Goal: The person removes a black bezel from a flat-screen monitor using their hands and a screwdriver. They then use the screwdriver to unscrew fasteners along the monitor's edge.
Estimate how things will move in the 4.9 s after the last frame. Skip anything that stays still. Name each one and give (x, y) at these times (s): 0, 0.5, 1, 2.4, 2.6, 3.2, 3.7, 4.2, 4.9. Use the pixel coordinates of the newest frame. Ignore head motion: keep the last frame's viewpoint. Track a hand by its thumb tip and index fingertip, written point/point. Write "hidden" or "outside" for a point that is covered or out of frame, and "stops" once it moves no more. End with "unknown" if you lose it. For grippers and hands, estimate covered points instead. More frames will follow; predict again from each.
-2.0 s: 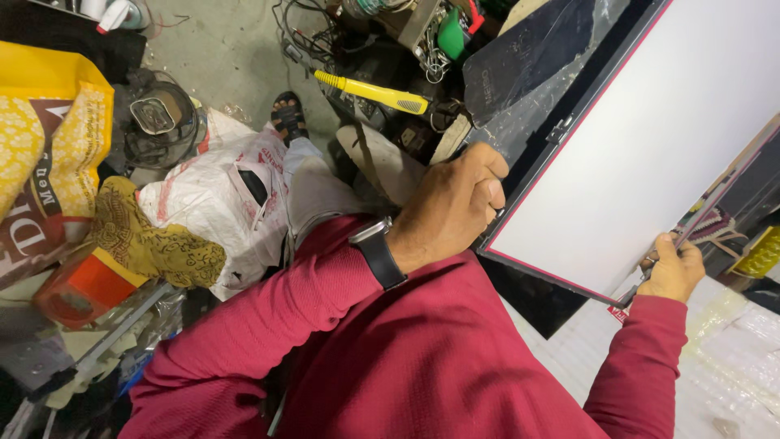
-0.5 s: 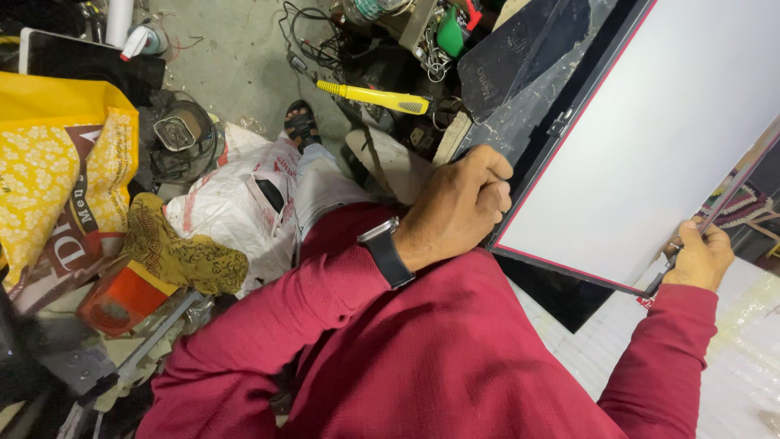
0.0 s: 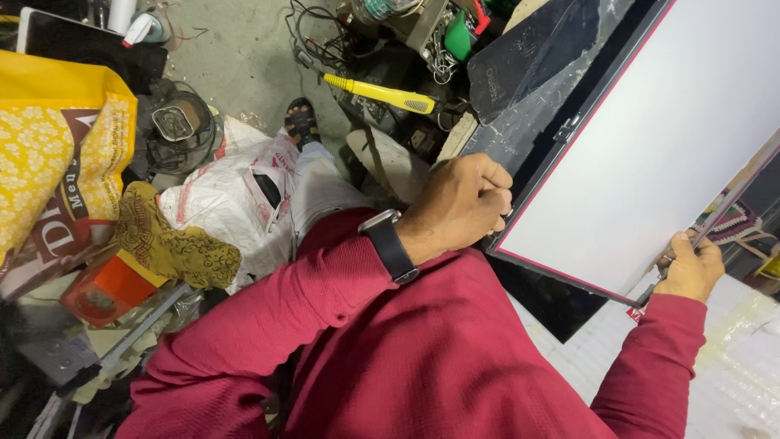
flat-screen monitor with white panel: (658, 140) (665, 148) (678, 150) (634, 139) (642, 137) (654, 138) (655, 129) (661, 124) (635, 154)
black bezel with red trim: (664, 146) (671, 154) (680, 154) (637, 142) (645, 140) (656, 141) (659, 135) (664, 127) (637, 159)
left hand: (505, 193)/(507, 191) (539, 202)/(526, 196) (536, 224)/(537, 227) (506, 208)/(517, 205) (526, 208)/(523, 202) (546, 194)/(527, 198) (548, 191)/(531, 200) (547, 193)/(537, 206) (548, 193)/(538, 204)
right hand: (681, 236)/(687, 234) (680, 234)/(683, 234) (658, 265)/(677, 260) (506, 276)/(527, 261) (504, 273)/(530, 262) (509, 276)/(533, 260) (506, 279)/(536, 263) (503, 278)/(532, 264) (513, 274)/(529, 264)

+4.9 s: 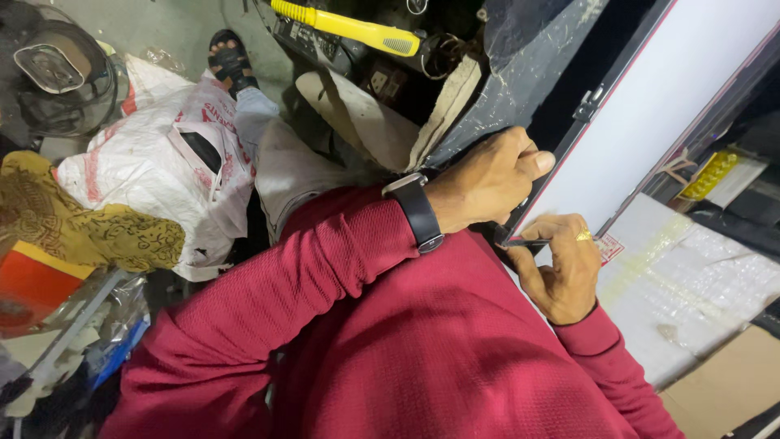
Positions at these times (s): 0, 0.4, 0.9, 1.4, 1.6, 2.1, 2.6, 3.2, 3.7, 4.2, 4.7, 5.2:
flat-screen monitor with white panel: (652, 110) (644, 119) (635, 126) (623, 109) (599, 90) (548, 127) (565, 135) (571, 141) (585, 160) (570, 183) (600, 161) (658, 80)
black bezel with red trim: (654, 116) (647, 125) (644, 132) (630, 114) (604, 95) (550, 130) (567, 139) (572, 143) (587, 163) (572, 186) (608, 169) (672, 103)
left hand: (551, 156)/(535, 167) (548, 153)/(529, 161) (548, 156)/(529, 163) (484, 190)/(495, 179) (456, 225)/(457, 205) (463, 225)/(446, 196) (471, 221)/(441, 182) (465, 218)/(447, 197) (453, 217)/(447, 203) (461, 223)/(469, 212) (441, 226)/(446, 206) (480, 192)/(492, 161)
right hand: (510, 245)/(530, 236) (520, 240)/(538, 231) (528, 246)/(542, 239) (511, 235)/(533, 230) (496, 221)/(516, 211) (503, 221)/(518, 207) (510, 223)/(522, 206) (506, 219)/(523, 202) (490, 221)/(520, 223) (490, 242)/(513, 237) (496, 243)/(505, 230) (486, 235)/(504, 226)

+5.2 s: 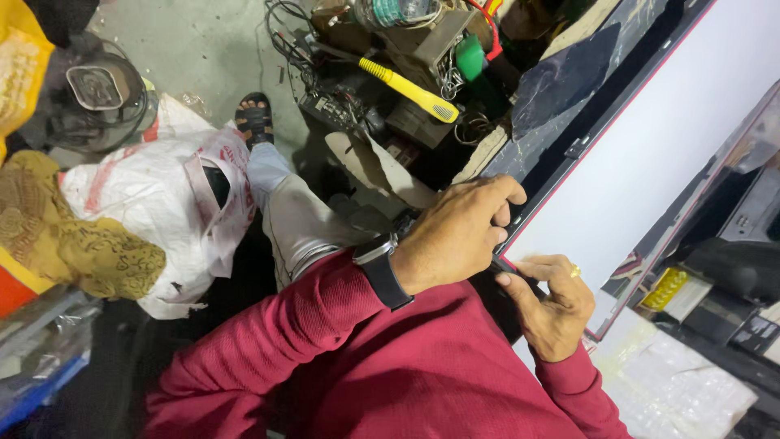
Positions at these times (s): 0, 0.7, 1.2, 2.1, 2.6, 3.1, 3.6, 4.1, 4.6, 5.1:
flat-screen monitor with white panel: (652, 146) (651, 144) (659, 146) (670, 149) (672, 150) (672, 144) (670, 147) (675, 148) (667, 159) (662, 172)
black bezel with red trim: (664, 165) (667, 160) (672, 161) (684, 162) (685, 163) (683, 157) (680, 159) (689, 161) (682, 172) (677, 186)
left hand: (502, 227)/(516, 199) (513, 204)/(530, 163) (552, 204)/(546, 174) (562, 198)/(545, 217) (557, 202)/(541, 211) (559, 202)/(540, 210) (557, 202)/(537, 209) (555, 207)/(542, 215) (525, 235)/(524, 223) (518, 241)/(520, 231)
right hand: (498, 275)/(516, 267) (500, 277)/(517, 266) (505, 285)/(533, 281) (504, 268)/(534, 273) (493, 270)/(547, 243) (495, 259)/(545, 238) (491, 263)/(543, 237) (495, 271)/(546, 241) stops

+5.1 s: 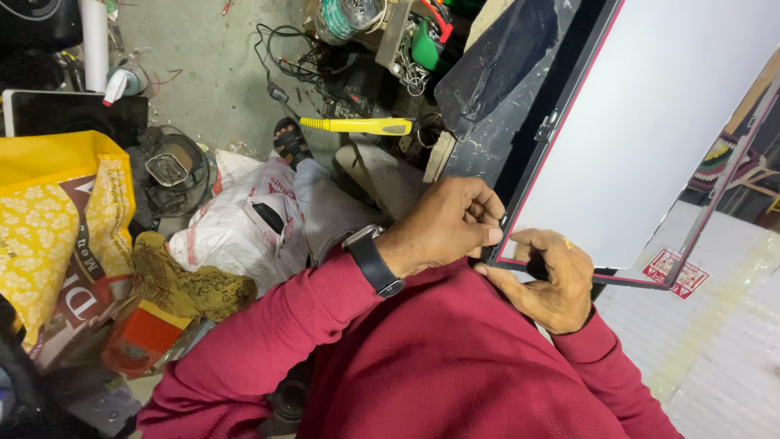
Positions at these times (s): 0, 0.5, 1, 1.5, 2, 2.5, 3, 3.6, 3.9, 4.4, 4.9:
flat-screen monitor with white panel: (634, 128) (633, 125) (651, 131) (631, 142) (628, 144) (656, 116) (685, 83) (671, 98) (680, 103) (683, 104) (698, 113)
black bezel with red trim: (654, 140) (653, 138) (666, 145) (648, 154) (632, 150) (662, 123) (697, 91) (681, 105) (683, 107) (687, 108) (700, 121)
left hand: (497, 234)/(498, 223) (500, 221)/(498, 220) (530, 191)/(508, 224) (531, 186)/(503, 222) (531, 190)/(505, 225) (502, 197)/(495, 193) (536, 199)/(536, 157) (548, 171)/(546, 167) (549, 169)/(549, 170) (551, 165)/(556, 167) (586, 144)/(580, 174)
right hand: (477, 268)/(518, 237) (472, 265)/(516, 258) (483, 270)/(522, 261) (480, 264)/(523, 264) (475, 270)/(519, 267) (474, 276)/(518, 268) (501, 288)/(534, 285) (504, 284)/(541, 277) (512, 276)/(538, 265) (516, 277)/(548, 233) (539, 266)/(556, 242)

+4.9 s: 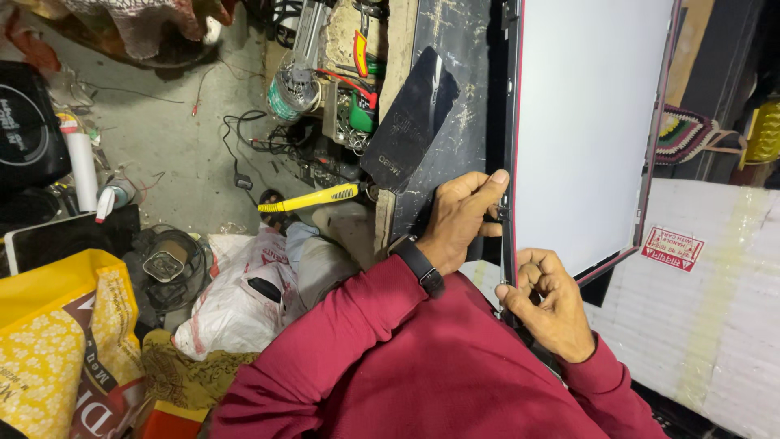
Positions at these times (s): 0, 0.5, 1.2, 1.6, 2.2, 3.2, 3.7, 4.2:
flat-screen monitor with white panel: (587, 128) (594, 133) (586, 125) (582, 108) (579, 117) (591, 121) stops
black bezel with red trim: (591, 134) (596, 139) (588, 132) (585, 112) (581, 121) (593, 125) stops
left hand: (504, 174)/(509, 199) (509, 169)/(503, 197) (504, 169)/(502, 197) (500, 166)/(499, 194) (499, 179)/(508, 195) (521, 197)/(526, 195) (512, 194)/(518, 192) (503, 195)/(507, 189)
right hand: (502, 287)/(512, 262) (508, 243)/(518, 259) (530, 195)/(521, 251) (525, 188)/(517, 245) (499, 258)/(519, 259) (507, 265)/(537, 259) (506, 252)/(527, 255) (499, 249)/(516, 252)

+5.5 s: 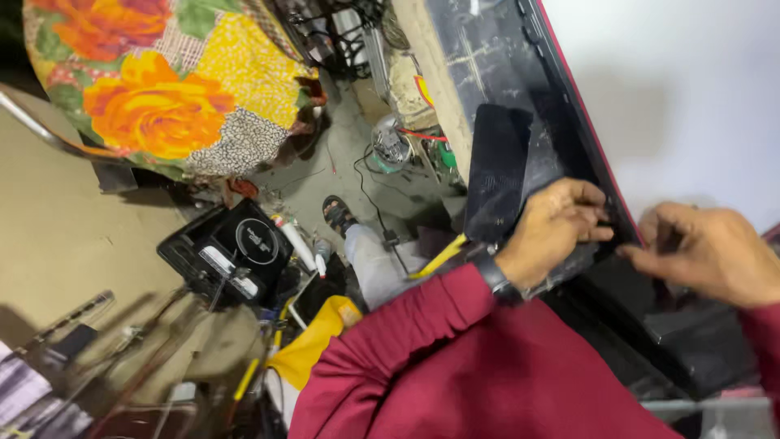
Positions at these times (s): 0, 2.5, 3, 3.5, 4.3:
flat-screen monitor with white panel: (682, 110) outside stops
black bezel with red trim: (682, 116) outside stops
left hand: (593, 220)/(603, 201) outside unknown

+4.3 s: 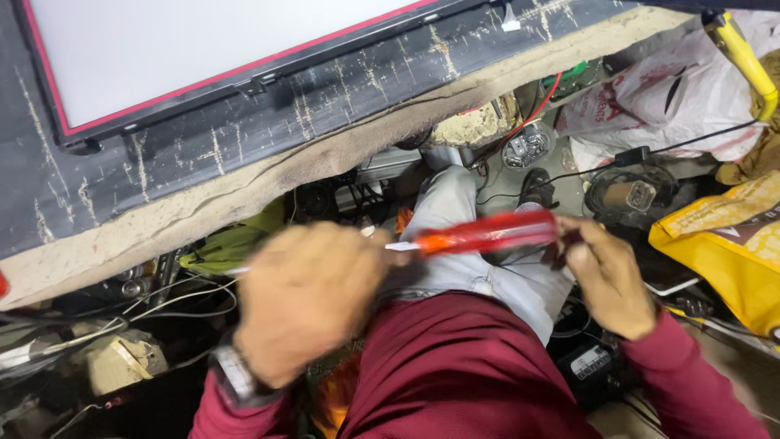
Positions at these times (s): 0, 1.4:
left hand: (378, 258)/(369, 245) (24, 225)/(10, 215)
right hand: (562, 245)/(545, 216) (394, 177)/(406, 148)

